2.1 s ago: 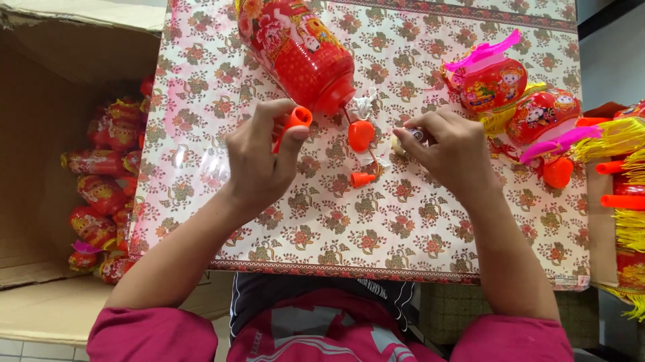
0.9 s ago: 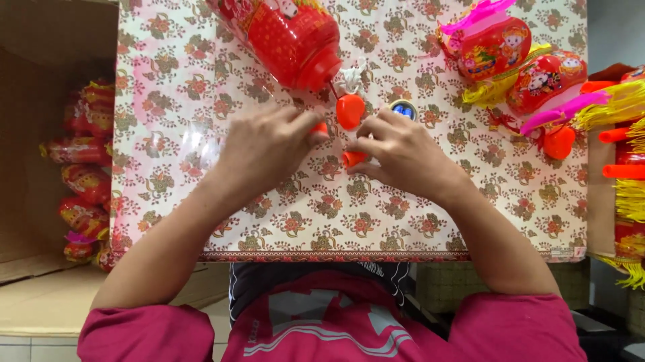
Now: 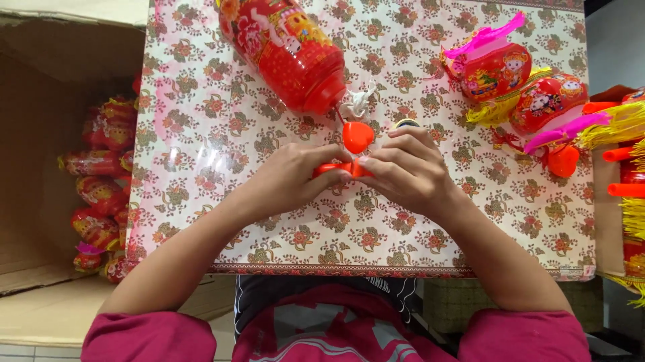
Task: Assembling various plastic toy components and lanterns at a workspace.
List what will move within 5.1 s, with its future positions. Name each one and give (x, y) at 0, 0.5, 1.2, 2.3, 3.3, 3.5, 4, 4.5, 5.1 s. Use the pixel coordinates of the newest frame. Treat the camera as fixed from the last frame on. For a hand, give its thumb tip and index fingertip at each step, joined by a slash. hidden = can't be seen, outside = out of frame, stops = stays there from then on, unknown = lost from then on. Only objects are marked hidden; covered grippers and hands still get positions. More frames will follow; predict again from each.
orange plastic handle tube: (331, 170) (332, 171) (333, 173) (348, 174) (338, 153) (340, 149) (340, 154) (346, 155) (347, 153)
small orange handle cap: (361, 168) (363, 170) (365, 172) (359, 175) (374, 158) (377, 154) stops
left hand: (349, 173)/(349, 165) (352, 174)/(357, 165) (351, 174)/(359, 162) (350, 175)/(357, 164) (342, 158)/(325, 143) (343, 161)/(327, 140) (344, 163)/(332, 141) (337, 153)/(329, 152) (347, 162)/(344, 140)
right hand: (354, 172)/(357, 162) (359, 173)/(364, 168) (354, 179)/(359, 170) (353, 178)/(356, 170) (358, 166)/(369, 151) (361, 164)/(373, 146) (361, 164)/(371, 146) (361, 162)/(371, 145) (364, 160)/(372, 142)

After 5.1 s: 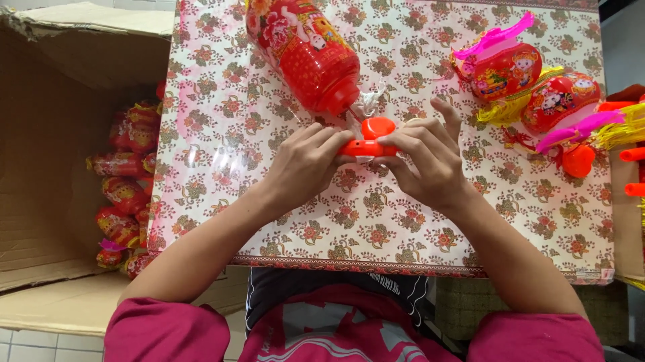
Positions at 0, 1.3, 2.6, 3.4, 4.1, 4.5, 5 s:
large red cylindrical lantern: (304, 55) (325, 74) (307, 115) (323, 132) (306, 133) (300, 119) (303, 130)
orange plastic handle tube: (355, 149) (360, 128) hidden hidden hidden hidden hidden
small orange handle cap: (387, 149) (403, 113) hidden hidden hidden hidden hidden
crumpled white cloth: (367, 104) (367, 104) (399, 69) (365, 84) (335, 98) (278, 151) (307, 133)
left hand: (355, 158)/(353, 137) (333, 90)/(288, 8) (275, 85)/(319, 94) (288, 103)/(314, 73) (291, 98)/(319, 108) (272, 93)/(317, 103) (278, 92)/(318, 118)
right hand: (371, 155)/(380, 138) (405, 115)/(404, 118) (406, 62)/(394, 63) (364, 95)/(385, 55) (337, 132)/(350, 58) (277, 223)/(263, 174) (288, 223)/(286, 147)

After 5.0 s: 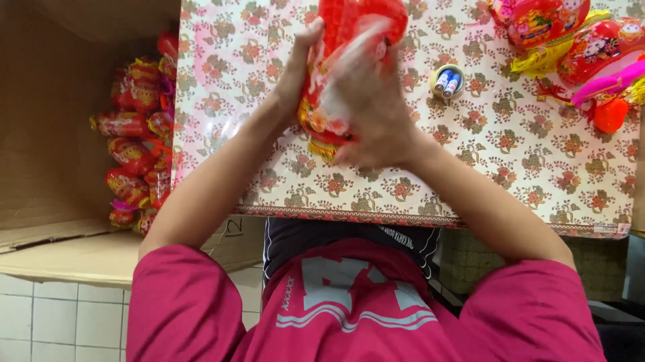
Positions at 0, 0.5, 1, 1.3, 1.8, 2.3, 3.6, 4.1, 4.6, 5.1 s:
large red cylindrical lantern: (345, 65) (357, 76) (341, 81) (341, 78) (344, 78) (342, 65) (323, 31) (319, 38) (347, 59) (302, 38)
crumpled white cloth: (348, 70) (408, 29) (355, 68) (367, 57) (384, 42) (318, 88) (346, 71) (359, 73) (404, 53) (372, 86)
left hand: (318, 22)/(354, 57) (326, 48)/(350, 71) (326, 33)/(339, 57) (310, 37)/(359, 52) (322, 38)/(347, 56) (306, 29)/(337, 37) (292, 6)/(342, 13) (278, 5)/outside (310, 19)/(346, 35) outside
right hand: (328, 165)/(319, 91) (395, 76)/(423, 2) (333, 114)/(363, 34) (358, 124)/(383, 33) (375, 97)/(395, 14) (331, 162)/(312, 87) (347, 145)/(357, 55) (355, 130)/(375, 36) (394, 69)/(381, 43) (357, 101)/(376, 53)

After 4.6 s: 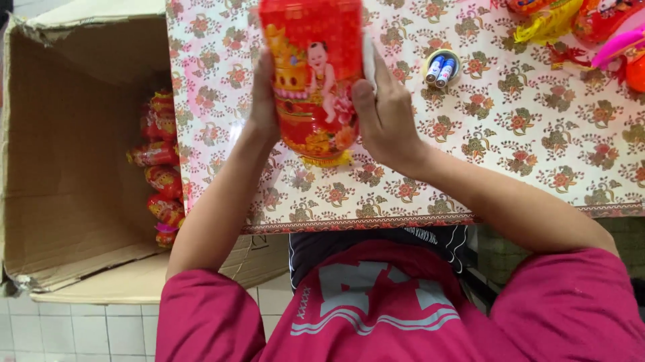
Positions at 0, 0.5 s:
large red cylindrical lantern: (314, 75) (264, 66)
crumpled white cloth: (369, 60) (352, 93)
left hand: (266, 48)/(313, 51) (215, 26)/(272, 16)
right hand: (360, 80)/(351, 51) (340, 111)/(353, 58)

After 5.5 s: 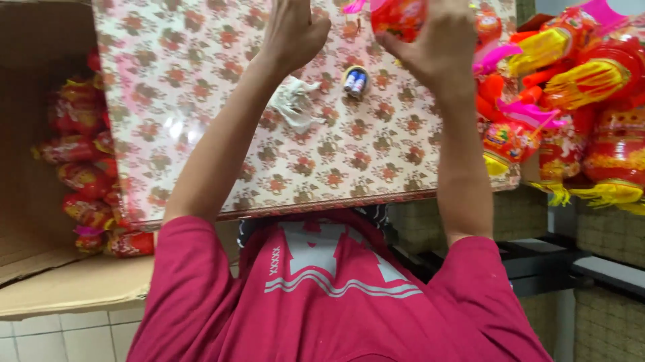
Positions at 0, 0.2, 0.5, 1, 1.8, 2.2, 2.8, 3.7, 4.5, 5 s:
small red lantern with pink roof: (400, 17) (420, 20) (468, 29) (370, 47) (329, 56) (290, 26) (280, 1) stops
small red lantern with pink roof: (485, 30) (485, 30) (485, 30) (485, 30) (485, 30) (467, 29) (437, 27) (396, 21) (335, 2) (331, 9)
right hand: (371, 36)/(411, 14) (401, 37)/outside (521, 38)/outside (376, 66)/(386, 10) (382, 45)/(380, 49) unknown

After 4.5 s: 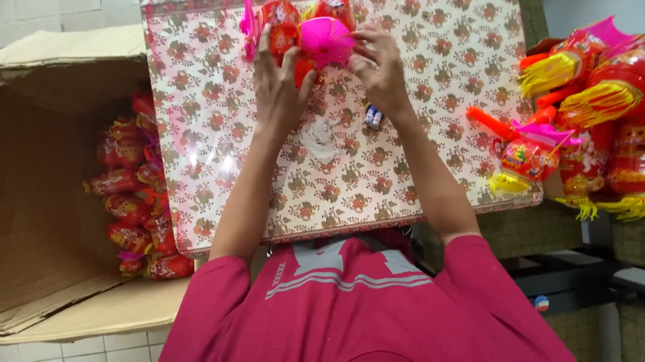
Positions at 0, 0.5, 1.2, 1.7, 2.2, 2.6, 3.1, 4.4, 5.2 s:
small red lantern with pink roof: (530, 158) (530, 158) (531, 150) (507, 147) (460, 102) (433, 76) stops
orange plastic lantern handle: (491, 123) (491, 123) (491, 123) (412, 100) (329, 75) (331, 98) (336, 106) (334, 107) (333, 100)
left hand: (315, 69)/(297, 49) (355, 89)/(356, 85) (463, 138)/(471, 119) (433, 136)/(439, 73) (328, 92)/(333, 88) (335, 101)/(336, 83) (340, 109)/(339, 84) (335, 109)/(334, 92) (336, 110)/(332, 94)
right hand: (351, 57)/(351, 38) (402, 104)/(408, 78) (521, 162)/(573, 148) (561, 154)/(568, 107) unknown

